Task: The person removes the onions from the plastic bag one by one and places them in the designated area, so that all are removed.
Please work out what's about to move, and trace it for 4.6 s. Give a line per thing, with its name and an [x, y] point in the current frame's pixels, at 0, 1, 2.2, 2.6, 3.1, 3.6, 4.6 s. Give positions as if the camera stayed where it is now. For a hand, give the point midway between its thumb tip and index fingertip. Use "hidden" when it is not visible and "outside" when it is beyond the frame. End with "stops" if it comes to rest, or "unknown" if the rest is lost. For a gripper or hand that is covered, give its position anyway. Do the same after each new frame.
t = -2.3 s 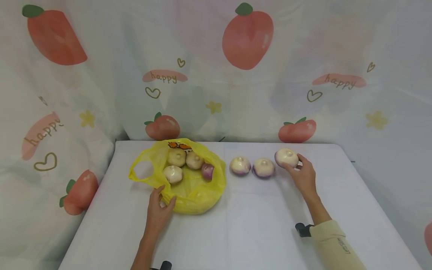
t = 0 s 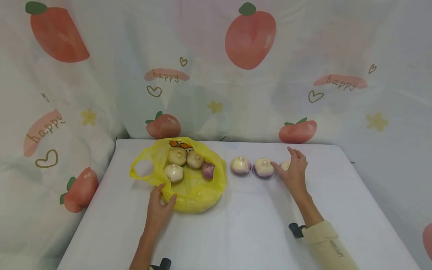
right hand: [287, 156] [222, 161] [213, 175] [215, 172] [219, 171] [218, 170] [212, 171]

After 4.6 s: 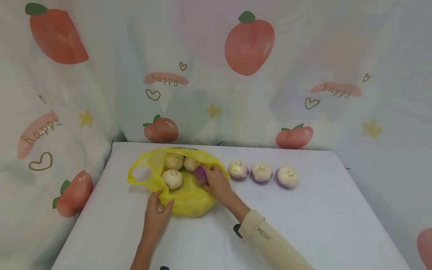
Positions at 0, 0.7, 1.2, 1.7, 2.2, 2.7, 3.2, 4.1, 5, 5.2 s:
white and purple onion: [203, 175] [200, 180] [199, 180] [199, 180] [200, 175] [202, 174] [205, 173] [218, 173] [226, 173] [228, 175]
right hand: [210, 175] [206, 179] [207, 178] [206, 178] [209, 175] [211, 174] [215, 173] [228, 175] [236, 176] [238, 177]

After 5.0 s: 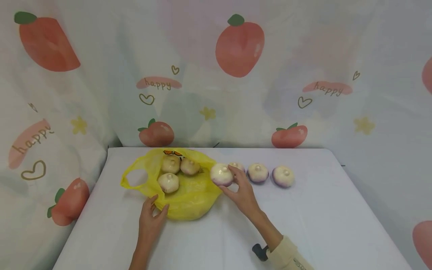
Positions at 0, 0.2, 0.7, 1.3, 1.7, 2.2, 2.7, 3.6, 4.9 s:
white and purple onion: [221, 175] [223, 176] [229, 175] [240, 173] [251, 172] [269, 165] [291, 166] [307, 178] [305, 181]
right hand: [232, 177] [234, 178] [239, 177] [250, 175] [261, 174] [279, 169] [301, 169] [319, 177] [315, 182]

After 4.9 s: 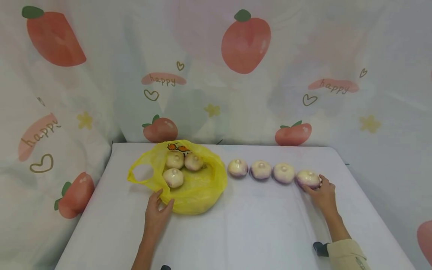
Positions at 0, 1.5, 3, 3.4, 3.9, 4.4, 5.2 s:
right hand: [319, 180] [288, 163] [239, 161] [234, 159] [225, 161] [211, 164] [200, 171]

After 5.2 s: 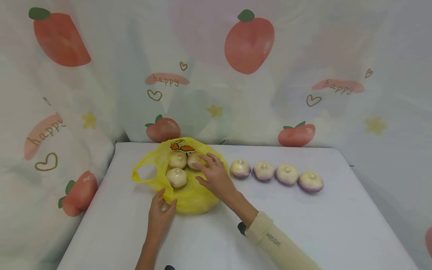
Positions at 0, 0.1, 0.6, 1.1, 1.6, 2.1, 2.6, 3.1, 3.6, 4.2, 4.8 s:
white and purple onion: [177, 178] [177, 178] [177, 178] [177, 178] [177, 178] [176, 176] [175, 175] [177, 169] [185, 164] [196, 161] [206, 161]
right hand: [203, 171] [202, 173] [199, 174] [195, 174] [187, 174] [183, 174] [183, 174] [187, 167] [194, 163] [205, 162] [216, 162]

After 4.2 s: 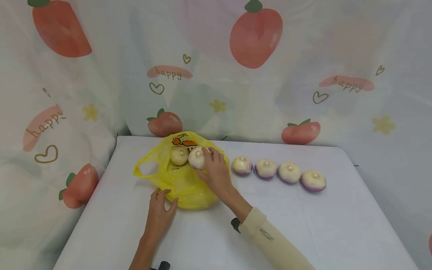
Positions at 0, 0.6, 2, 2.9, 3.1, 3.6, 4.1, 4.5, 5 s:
white and purple onion: [198, 158] [209, 158] [245, 179] [244, 190] stops
right hand: [207, 159] [218, 159] [255, 181] [255, 190] [255, 189] [253, 183] [236, 172] [219, 169] [207, 166]

